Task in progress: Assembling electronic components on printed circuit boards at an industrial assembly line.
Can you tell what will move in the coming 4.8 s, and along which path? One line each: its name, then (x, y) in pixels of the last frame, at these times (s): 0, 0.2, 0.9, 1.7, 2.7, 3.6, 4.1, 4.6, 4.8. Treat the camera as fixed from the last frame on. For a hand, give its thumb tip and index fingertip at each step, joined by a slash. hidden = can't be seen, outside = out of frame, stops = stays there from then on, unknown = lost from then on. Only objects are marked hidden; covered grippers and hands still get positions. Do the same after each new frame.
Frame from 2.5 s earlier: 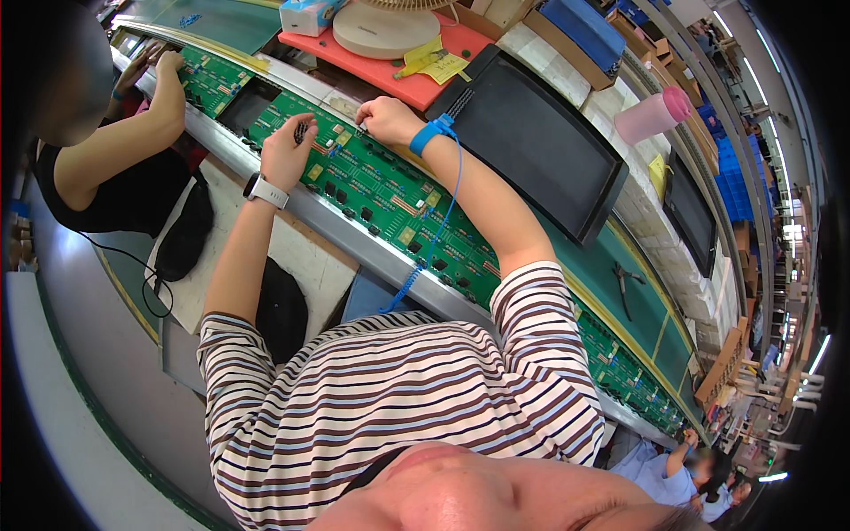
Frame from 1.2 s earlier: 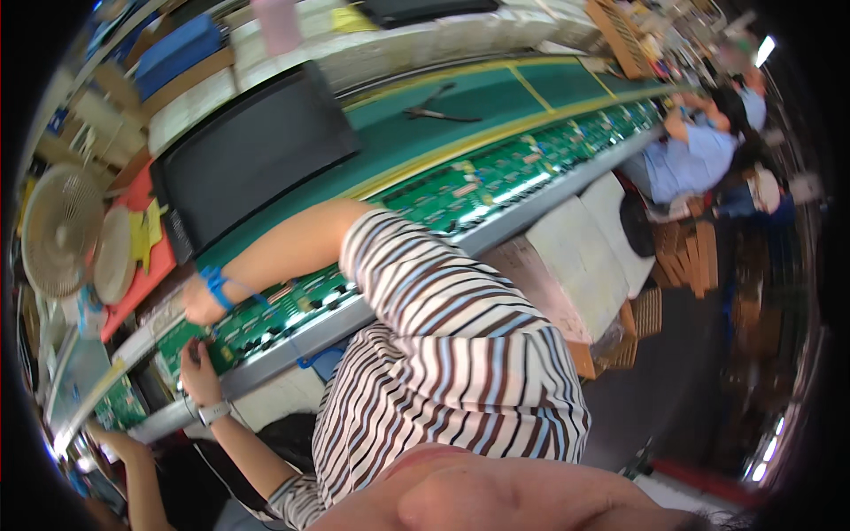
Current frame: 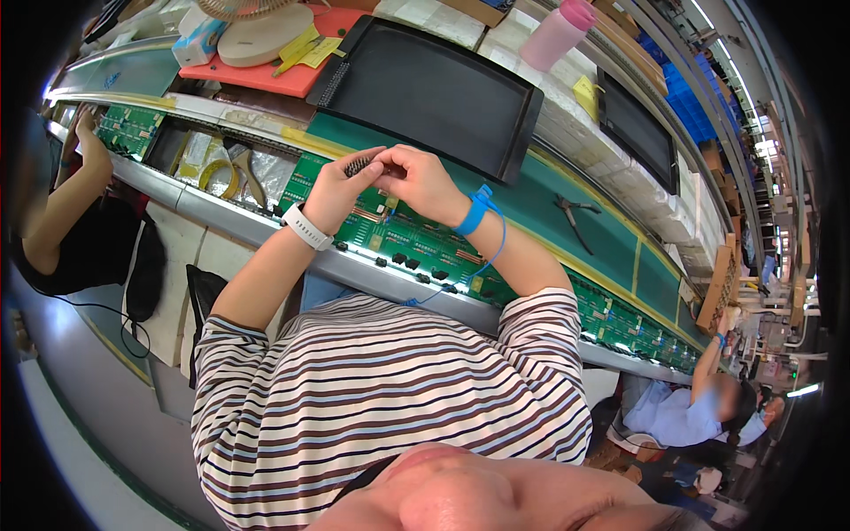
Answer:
first bunch of small black connectors: (357, 166) (361, 160) (300, 154) (320, 150) (289, 149) (280, 145) (281, 145) (287, 145) (301, 146)
left hand: (379, 165)/(384, 152) (376, 162)/(377, 147) (316, 152)/(326, 150) (340, 147)/(345, 135) (311, 144)/(315, 149) (301, 139)/(304, 143) (299, 144)/(306, 140) (303, 141)/(310, 130) (318, 140)/(329, 131)
right hand: (374, 183)/(374, 169) (380, 163)/(378, 157) (372, 167)/(364, 168) (354, 172)/(349, 165) (357, 162)/(352, 165) (348, 155)/(340, 158) (346, 160)/(339, 161) (331, 168)/(325, 162) (314, 159)/(313, 153)

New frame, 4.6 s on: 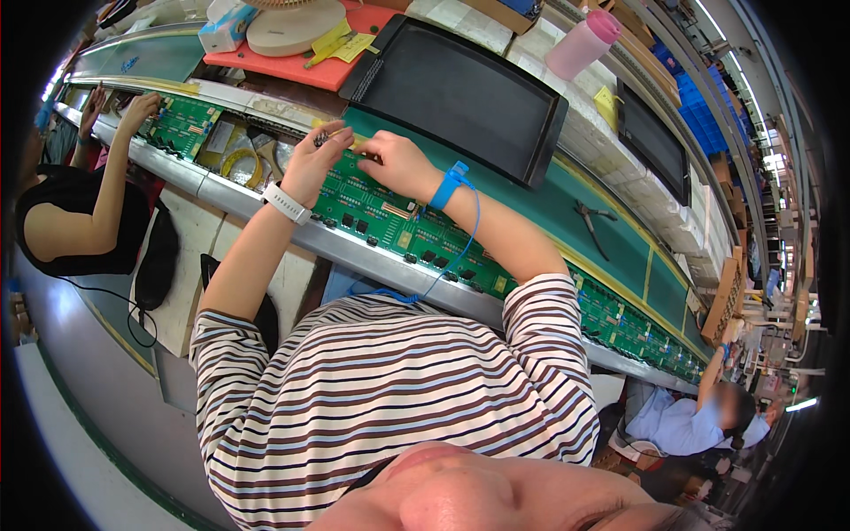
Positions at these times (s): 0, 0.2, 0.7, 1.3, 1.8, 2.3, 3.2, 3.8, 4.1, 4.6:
left hand: (340, 135)/(345, 125) (356, 135)/(365, 127) (343, 135)/(349, 125) (330, 134)/(330, 126) (321, 133)/(323, 121) (316, 121)/(333, 114) (312, 133)/(312, 120) (316, 131)/(317, 118) (315, 123)/(315, 112) (215, 145)/(193, 116)
right hand: (365, 164)/(359, 157) (349, 154)/(348, 148) (359, 131)/(355, 135) (364, 136)/(361, 137) (360, 152)/(360, 150) (307, 145)/(309, 134) (352, 143)/(346, 144) (333, 156)/(333, 148) (325, 137)/(325, 135) (344, 137)/(337, 139)

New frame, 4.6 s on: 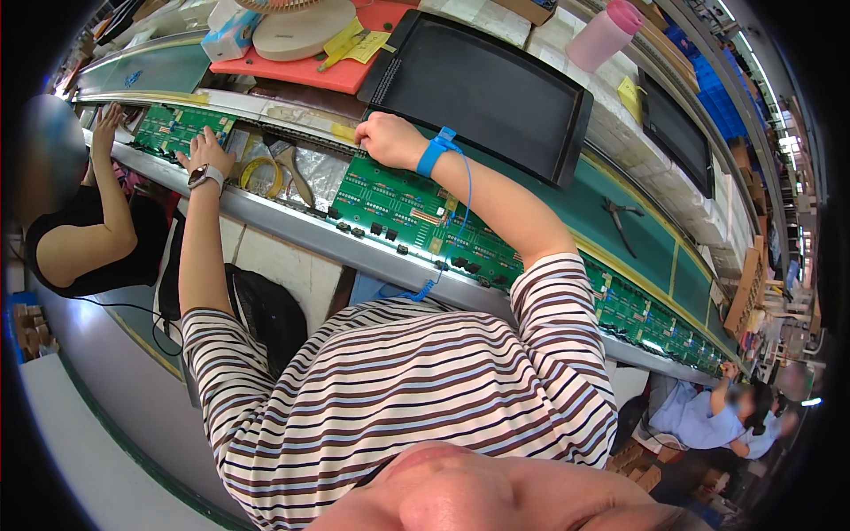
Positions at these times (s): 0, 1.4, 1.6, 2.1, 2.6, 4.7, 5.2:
second bunch of small black connectors: (392, 70) (398, 65) (398, 64) (396, 69) (338, 137) (307, 134) (306, 133)
green circuit board: (388, 202) (388, 202) (388, 202) (401, 206) (398, 216) stops
green circuit board: (183, 134) (274, 161) (293, 169) (303, 171) (308, 184) stops
left hand: (231, 154)/(205, 126) (311, 179)/(288, 148) (334, 187)/(312, 157) (350, 196)/(331, 167) (349, 146)/(336, 117) (319, 132)/(323, 130) (317, 130)/(321, 128)
right hand: (365, 141)/(358, 143) (388, 71)/(396, 57) (393, 75)/(394, 60) (397, 84)/(393, 63) (339, 145)/(341, 106) (327, 140)/(326, 133) (325, 136)/(325, 130)

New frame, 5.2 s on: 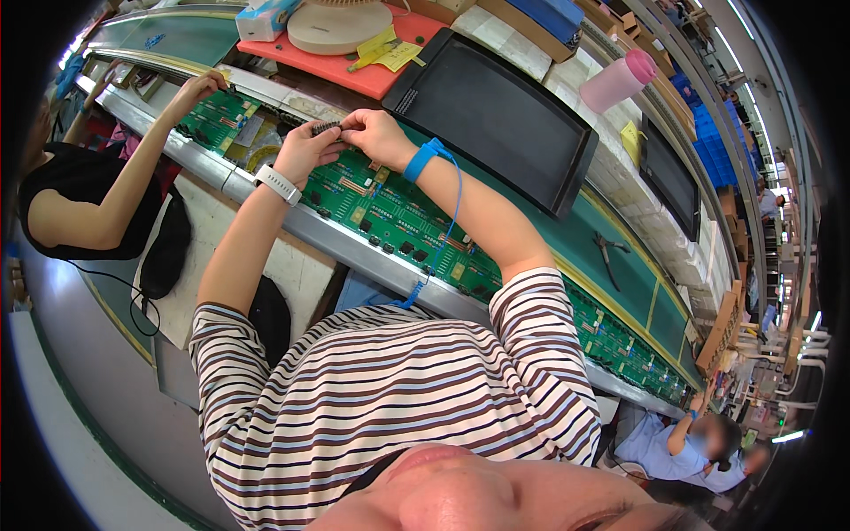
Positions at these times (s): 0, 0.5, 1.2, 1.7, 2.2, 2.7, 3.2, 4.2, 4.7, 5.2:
second bunch of small black connectors: (325, 129) (310, 126) (314, 126) (287, 121) (294, 121) (299, 121) (288, 123) (280, 116) (243, 124) hidden
green circuit board: (218, 118) (218, 118) (218, 118) (218, 118) (218, 118) (218, 118) (218, 118) (218, 118) (224, 123) (240, 132)
left hand: (336, 128)/(340, 128) (322, 126)/(323, 124) (329, 124)/(333, 123) (300, 117)/(305, 118) (305, 120)/(310, 115) (310, 120)/(316, 116) (303, 120)/(305, 115) (290, 113)/(295, 109) (250, 125)/(242, 119) (267, 135)/(262, 131)
right hand: (343, 135)/(343, 130) (357, 136)/(349, 137) (331, 133)/(331, 126) (348, 127)/(338, 129) (338, 135)/(333, 132) (327, 119)/(326, 116) (334, 125)/(329, 127) (317, 111)/(314, 112) (320, 120)/(316, 122) (313, 128)/(315, 129)

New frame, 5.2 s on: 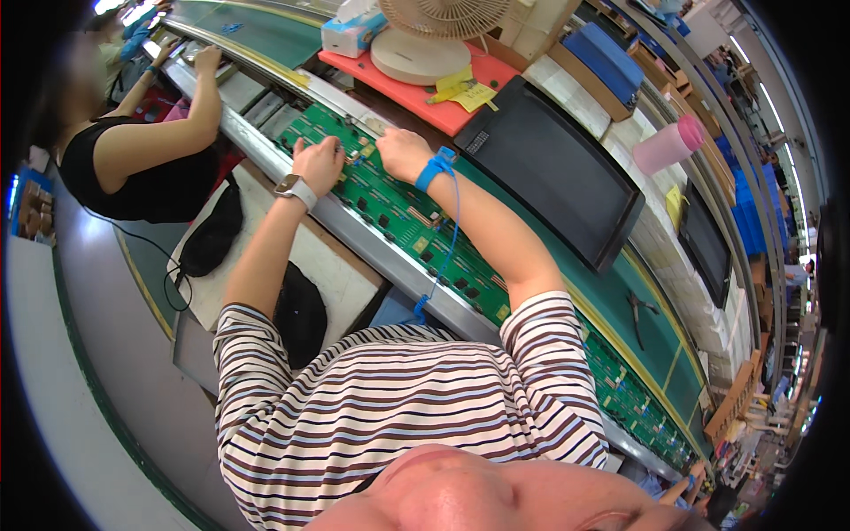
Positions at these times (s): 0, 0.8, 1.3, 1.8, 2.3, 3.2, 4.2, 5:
second bunch of small black connectors: hidden hidden hidden hidden hidden (377, 168) (327, 148) (326, 145)
green circuit board: (392, 206) (446, 243) (448, 250) stops
green circuit board: (319, 142) (370, 177) (371, 183) (375, 189) stops
left hand: (341, 150)/(336, 146) (395, 198)/(393, 190) (397, 198)/(396, 188) (399, 159)/(403, 148) (404, 162)/(404, 150) (395, 169)/(402, 161) (340, 137)/(345, 128) (340, 137)/(347, 128)
right hand: (384, 152)/(385, 154) (450, 197)/(448, 197) (448, 206)/(445, 201) (400, 173)/(397, 160) (450, 180)/(444, 178) (442, 193)/(436, 191) (395, 143)/(388, 143) (390, 147)/(386, 147)

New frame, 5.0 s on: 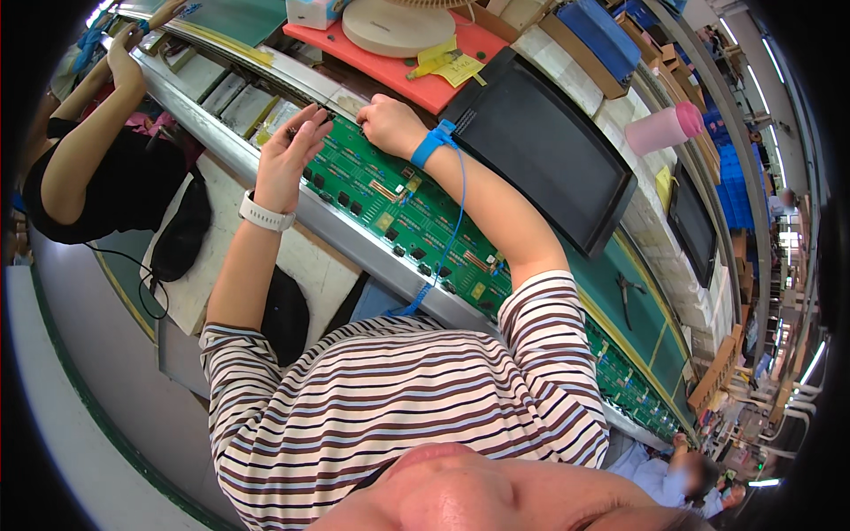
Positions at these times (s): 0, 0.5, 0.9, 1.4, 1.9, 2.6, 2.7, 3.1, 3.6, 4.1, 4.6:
small black and silver connector: hidden hidden hidden hidden hidden (471, 101) (441, 99) (351, 103) (338, 116) stops
left hand: (308, 121)/(316, 108) (321, 113)/(332, 99) (290, 126)/(260, 93) (283, 137)/(257, 110) (280, 137)/(261, 113) (279, 136)/(264, 115) (280, 135)/(264, 115) (279, 137)/(266, 117) (277, 138)/(264, 118) (273, 142)/(262, 125) (256, 140)/(250, 121)
right hand: (365, 125)/(360, 124) (322, 141)/(322, 124) (358, 107)/(353, 107) (355, 114)/(350, 114) (454, 97)/(447, 88) (470, 105)/(473, 99) (439, 100)/(441, 95) (352, 101)/(349, 101) (344, 110)/(340, 111) (358, 114)/(353, 107) (478, 127)/(465, 112)

